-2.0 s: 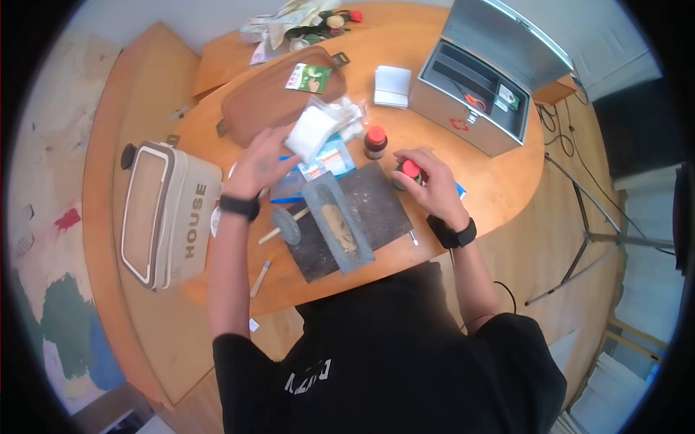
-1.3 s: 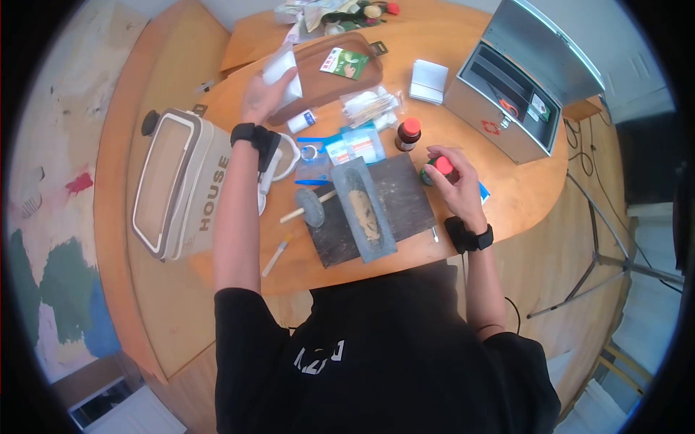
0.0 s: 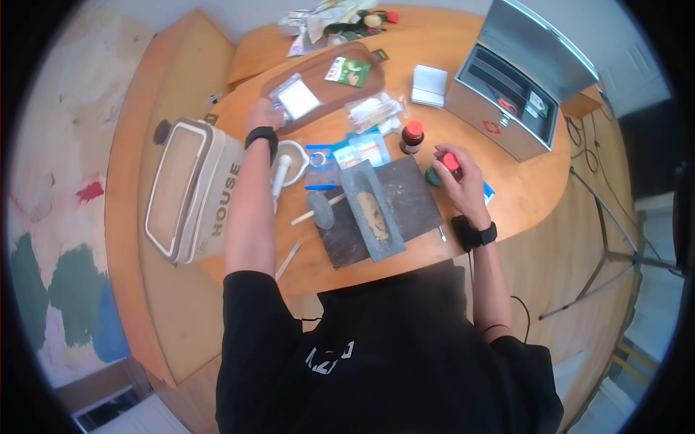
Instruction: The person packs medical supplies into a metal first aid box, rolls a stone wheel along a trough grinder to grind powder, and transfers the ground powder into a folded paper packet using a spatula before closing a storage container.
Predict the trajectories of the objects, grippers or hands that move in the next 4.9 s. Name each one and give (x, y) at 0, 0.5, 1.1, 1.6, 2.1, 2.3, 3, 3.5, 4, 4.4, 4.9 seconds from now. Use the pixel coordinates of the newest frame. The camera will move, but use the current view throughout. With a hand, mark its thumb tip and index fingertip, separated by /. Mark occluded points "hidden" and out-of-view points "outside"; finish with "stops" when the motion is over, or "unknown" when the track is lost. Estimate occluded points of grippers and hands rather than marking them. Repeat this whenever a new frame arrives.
green bottle with red cap: (441, 169) (448, 166) (501, 85) (492, 90) stops
brown bottle with red cap: (412, 138) (412, 138) (412, 138) (412, 138) (414, 137) (442, 95) (509, 78) (513, 88) stops
blue, white and orange sachet: (488, 192) (488, 192) (488, 192) (488, 192) (488, 192) (488, 192) (488, 192) (484, 191) (481, 185) (447, 219) (420, 229)
bunch of white and teal wipe sachets: hidden (464, 181) (464, 181) (464, 181) (464, 181) (464, 181) (464, 181) (464, 181) (464, 177) (420, 214) (398, 220)
left hand: (283, 108)/(270, 107) (267, 146)/(261, 156) (300, 265)/(300, 271) (313, 261)/(313, 268) (312, 262)/(312, 269) (312, 262)/(312, 270) (313, 262)/(312, 270) (315, 260)/(314, 270) (313, 262)/(314, 270) (413, 235)/(398, 202) (397, 220)/(407, 205)
right hand: (436, 164)/(440, 149) (445, 162)/(459, 153) (514, 84)/(523, 88) (515, 109)/(522, 99) (408, 132)/(423, 121) (452, 94)/(467, 92) (524, 90)/(531, 84) (479, 201)/(481, 167) (472, 191)/(477, 182) (438, 230)/(442, 216) (430, 233)/(437, 223)

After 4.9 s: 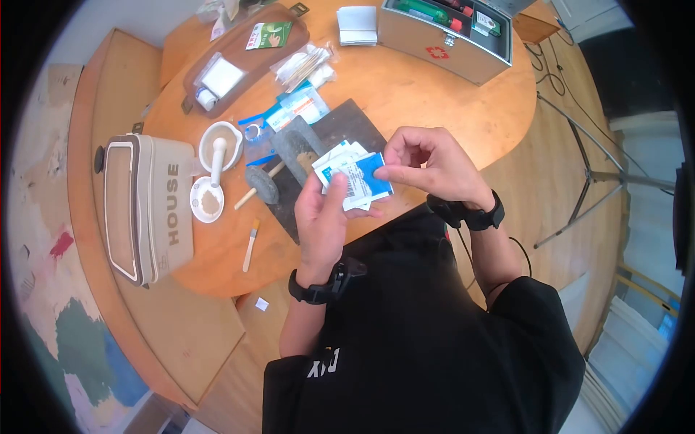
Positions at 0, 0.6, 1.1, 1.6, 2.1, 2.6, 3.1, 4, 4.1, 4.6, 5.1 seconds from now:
blue, white and orange sachet: (366, 177) (352, 179) (354, 183) (345, 190) (353, 180) (355, 178) (353, 171) (493, 29) stops
bunch of white and teal wipe sachets: (341, 173) (325, 175) (323, 199) (325, 213) (328, 211) (345, 218) (341, 211) (361, 202) (359, 200) (369, 180) (516, 24)
left hand: (338, 173)/(349, 153) (316, 177)/(326, 153) (312, 179)/(329, 169) (324, 189)/(339, 173) (327, 191)/(337, 176) (351, 202)/(353, 184) (335, 192)/(343, 181) (357, 182)/(364, 175) (354, 178)/(363, 173) (367, 174)/(368, 154) (372, 200)/(371, 186)
right hand: (383, 180)/(389, 165) (377, 168)/(379, 156) (378, 172)/(379, 166) (381, 184)/(380, 181) (364, 181)/(364, 166) (360, 166)/(355, 144) (362, 175)/(361, 169) (517, 18)/(526, 18) (505, 27)/(511, 22) (375, 182)/(360, 171) (521, 24)/(524, 25)

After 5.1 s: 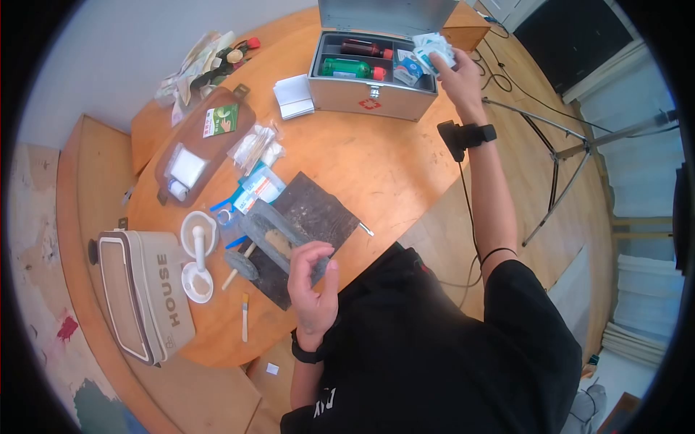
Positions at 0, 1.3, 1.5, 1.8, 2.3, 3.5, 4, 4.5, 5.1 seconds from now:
bunch of white and teal wipe sachets: (432, 52) (407, 70) stops
clear bag of wooden cotton swabs: (253, 146) (251, 148) (246, 151) (199, 115) (218, 119) hidden hidden hidden hidden
clear bag of white cotton: (271, 154) (271, 154) (271, 154) (271, 154) (259, 149) (210, 127) stops
teal and white flat packet: (265, 186) (265, 186) (265, 186) (265, 186) (265, 186) (210, 170) (249, 202) (248, 199) (262, 179)
left hand: (332, 262)/(328, 251) (254, 320)/(250, 318) (263, 324)/(259, 323) (267, 317)/(264, 316) (267, 314)/(263, 313) (268, 314)/(265, 313) (267, 312)/(264, 310) (254, 318)/(248, 315) (232, 206)/(218, 201)
right hand: (435, 51)/(440, 49) (267, 138)/(291, 134) (250, 124)/(265, 130) (217, 101)/(217, 110) (262, 142)/(277, 132) (210, 153)/(214, 148) (238, 203)/(233, 195) (245, 206)/(238, 196) (251, 176)/(253, 171)

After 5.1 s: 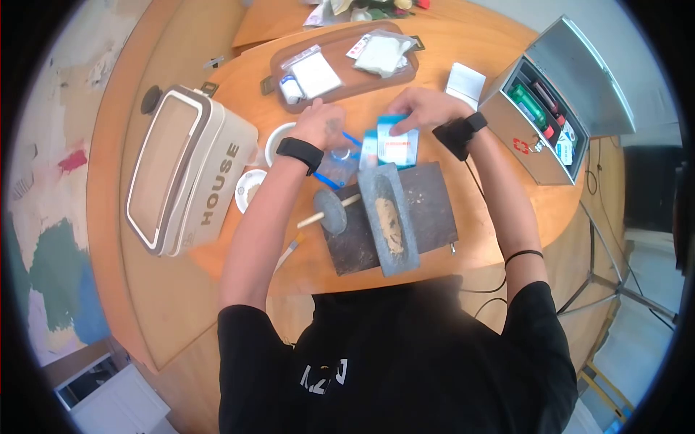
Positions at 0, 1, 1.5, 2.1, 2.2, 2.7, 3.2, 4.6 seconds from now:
teal and white flat packet: (397, 141) (353, 34) (344, 40) (360, 52) (375, 35) (411, 23) (381, 55) (363, 60)
teal and white flat packet: (371, 149) (330, 36) (323, 43) (346, 43) (365, 35) (399, 16) (374, 44) hidden
blue-edged clear bag with tape roll: (340, 159) (340, 60) (344, 67) (349, 69) (358, 62) (348, 52) (330, 53) (336, 67)
left hand: (346, 144)/(332, 129) (316, 56)/(314, 61) (324, 69)/(313, 62) (342, 79)/(335, 66) (350, 74)/(342, 56) (364, 76)/(356, 64) (362, 70)/(354, 56) (257, 250)/(256, 240)
right hand: (394, 134)/(396, 128) (375, 49)/(379, 47) (354, 48)/(369, 33) (375, 45)/(386, 44) (388, 32)/(395, 36) (430, 27)/(435, 35) (396, 57)/(403, 49) (454, 173)/(451, 157)

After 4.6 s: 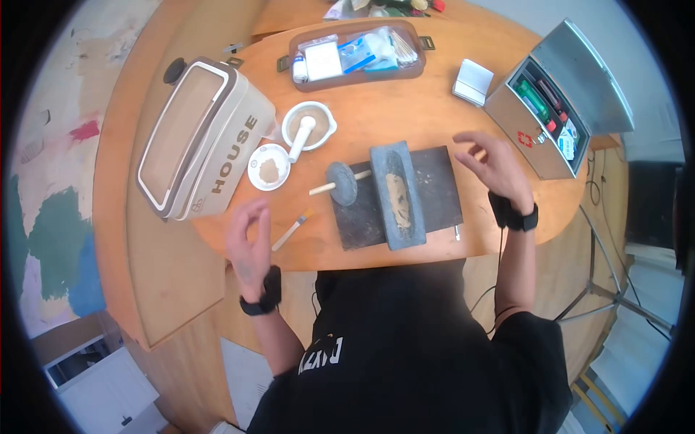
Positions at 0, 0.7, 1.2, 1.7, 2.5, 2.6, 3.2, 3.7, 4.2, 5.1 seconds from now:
thin metal spatula: (457, 231) (458, 231) (477, 212) (477, 215) (477, 217) (476, 206) stops
clear strip of iodine swabs: hidden hidden (406, 247) (409, 243) (415, 246) (418, 252) (436, 278) (430, 274) (430, 273) (422, 268)
left hand: (267, 213)/(267, 204) (300, 230)/(299, 229) (359, 256)/(358, 253) (394, 250)/(398, 241) (389, 261)/(386, 262) (390, 268)/(389, 269) (402, 283)/(402, 283) (404, 287)/(409, 271) (400, 279)/(402, 279) (372, 279)/(381, 287)
right hand: (461, 154)/(459, 139) (457, 242)/(467, 236) (482, 238)/(484, 240) (481, 239)/(484, 243) (470, 243)/(476, 242) (458, 249)/(465, 248) (447, 270)/(450, 263) (452, 251)/(456, 246) (458, 248)/(459, 245) (462, 255)/(463, 269)

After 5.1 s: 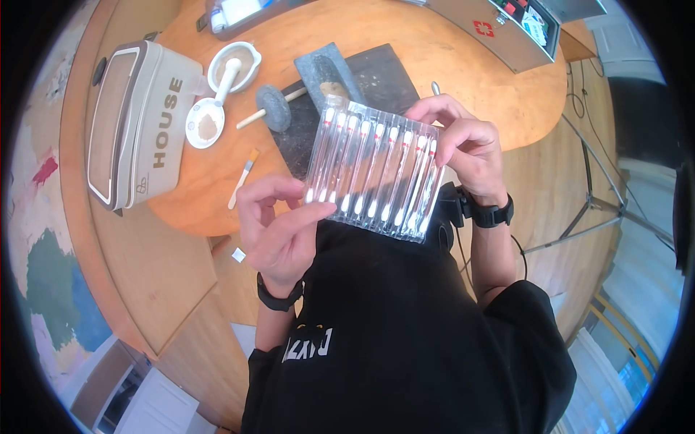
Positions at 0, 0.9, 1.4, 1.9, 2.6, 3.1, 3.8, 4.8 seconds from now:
clear strip of iodine swabs: (375, 169) (378, 129) (395, 155) (369, 102) outside outside outside outside
left hand: (318, 201)/(326, 206) (316, 164)/(310, 163) (360, 152)/(351, 150) (331, 129)/(327, 122) (258, 147)/(258, 142) (248, 116)/(251, 112) (220, 133)/(222, 129) (114, 184)/(112, 186)
right hand: (428, 146)/(433, 162) (423, 110)/(420, 107) (393, 169)/(388, 150) (403, 117)/(397, 110) outside outside outside outside

